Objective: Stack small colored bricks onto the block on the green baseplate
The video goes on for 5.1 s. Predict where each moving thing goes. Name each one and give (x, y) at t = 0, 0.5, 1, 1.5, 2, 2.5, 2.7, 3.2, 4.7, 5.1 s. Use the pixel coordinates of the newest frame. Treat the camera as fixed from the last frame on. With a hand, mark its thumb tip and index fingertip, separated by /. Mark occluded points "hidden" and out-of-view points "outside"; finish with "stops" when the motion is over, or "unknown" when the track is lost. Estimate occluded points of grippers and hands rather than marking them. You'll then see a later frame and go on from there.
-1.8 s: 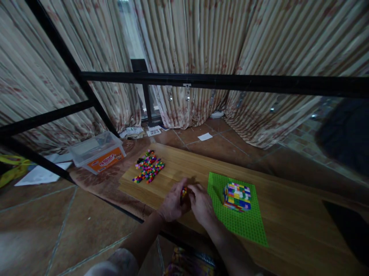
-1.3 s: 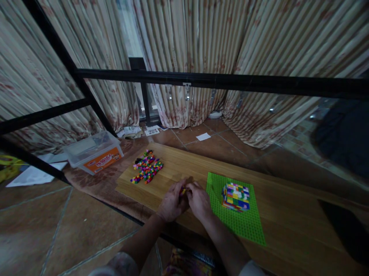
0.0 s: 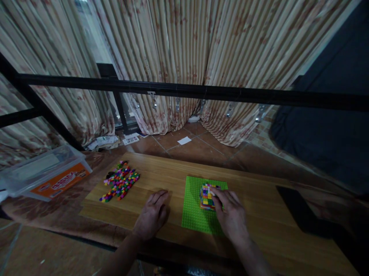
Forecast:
right hand: (215, 197)/(209, 189) (207, 194)/(213, 184) (213, 193)/(214, 184) (218, 194)/(214, 190) (207, 204)/(206, 198) (222, 194)/(219, 191) (216, 195)/(210, 194) (214, 195)/(208, 194) (213, 194)/(212, 198) (214, 195)/(213, 198)

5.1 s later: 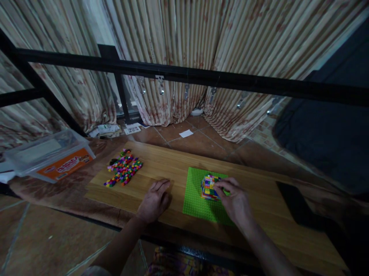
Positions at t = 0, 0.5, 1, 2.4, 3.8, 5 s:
left hand: (167, 194)/(173, 183) (167, 195)/(169, 178) (166, 194)/(168, 177) (165, 192)/(171, 183) (165, 192)/(171, 183) (165, 190)/(168, 181)
right hand: (216, 186)/(214, 188) (184, 202)/(179, 202) (171, 185)/(167, 186) (212, 186)/(207, 188) (214, 184)/(208, 188) (174, 194)/(170, 196)

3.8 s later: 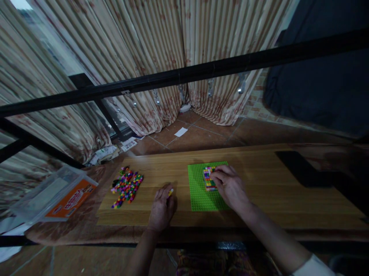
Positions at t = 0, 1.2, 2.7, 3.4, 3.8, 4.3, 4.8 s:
small pale brick: hidden (176, 194) (221, 177) (221, 174) (221, 177) hidden hidden
right hand: (213, 176)/(209, 181) (179, 196)/(176, 199) (220, 176)/(221, 176) (221, 177)/(223, 176) (221, 177)/(224, 178) (221, 185)/(220, 186) (175, 192)/(168, 193)

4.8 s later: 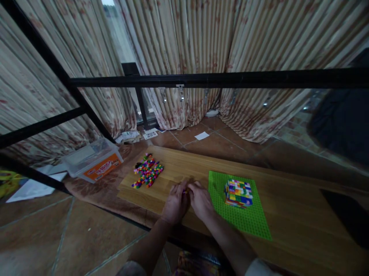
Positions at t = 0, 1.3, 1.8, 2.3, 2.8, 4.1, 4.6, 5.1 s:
small yellow brick: hidden (255, 204) (260, 202) (254, 197) stops
right hand: (192, 191)/(184, 190) (258, 208)/(250, 199) (261, 205)/(256, 203) (253, 199)/(251, 198) (258, 200)/(253, 197) (253, 200)/(249, 196) (256, 200)/(253, 198) (253, 196)/(252, 195)

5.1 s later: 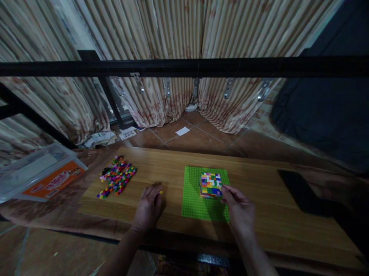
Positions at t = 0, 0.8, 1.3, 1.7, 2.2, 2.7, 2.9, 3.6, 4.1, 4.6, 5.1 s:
small yellow brick: (161, 192) (161, 192) (161, 193) (185, 197) (222, 204) (223, 192) (222, 191) (221, 192) (220, 191) hidden hidden
left hand: (160, 194)/(164, 188) (159, 196)/(164, 188) (161, 200)/(163, 184) (159, 196)/(162, 183) (159, 195)/(163, 186) (159, 194)/(163, 187) (159, 194)/(163, 187) (159, 194)/(163, 187) (159, 194)/(163, 187) (159, 194)/(164, 187) (150, 195)/(156, 183)
right hand: (222, 188)/(222, 186) (231, 190)/(233, 191) (168, 196)/(161, 193) (164, 195)/(160, 198) (222, 207)/(223, 205) (225, 195)/(222, 193) (223, 194)/(222, 193) (223, 195)/(222, 196) (223, 196)/(220, 196) (228, 200)/(225, 194) (181, 212)/(174, 210)

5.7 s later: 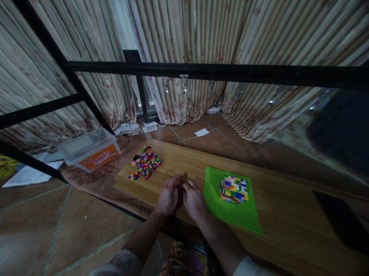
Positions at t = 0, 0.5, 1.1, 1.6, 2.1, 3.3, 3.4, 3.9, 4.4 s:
small red brick: (179, 186) (208, 196) (233, 183) (230, 185) (231, 184) hidden hidden hidden hidden
small green brick: hidden hidden hidden hidden hidden (182, 193) (184, 192) (181, 190) (223, 197)
left hand: (176, 185)/(181, 176) (178, 185)/(183, 178) (179, 184)/(183, 178) (179, 185)/(183, 178) (179, 185)/(183, 178) (170, 179)/(174, 172) stops
right hand: (186, 190)/(180, 192) (211, 199)/(206, 194) (235, 187)/(229, 185) (233, 187)/(230, 186) (235, 190)/(228, 186) (185, 197)/(182, 193) (187, 195)/(183, 191) (182, 193)/(180, 193) (224, 202)/(223, 198)

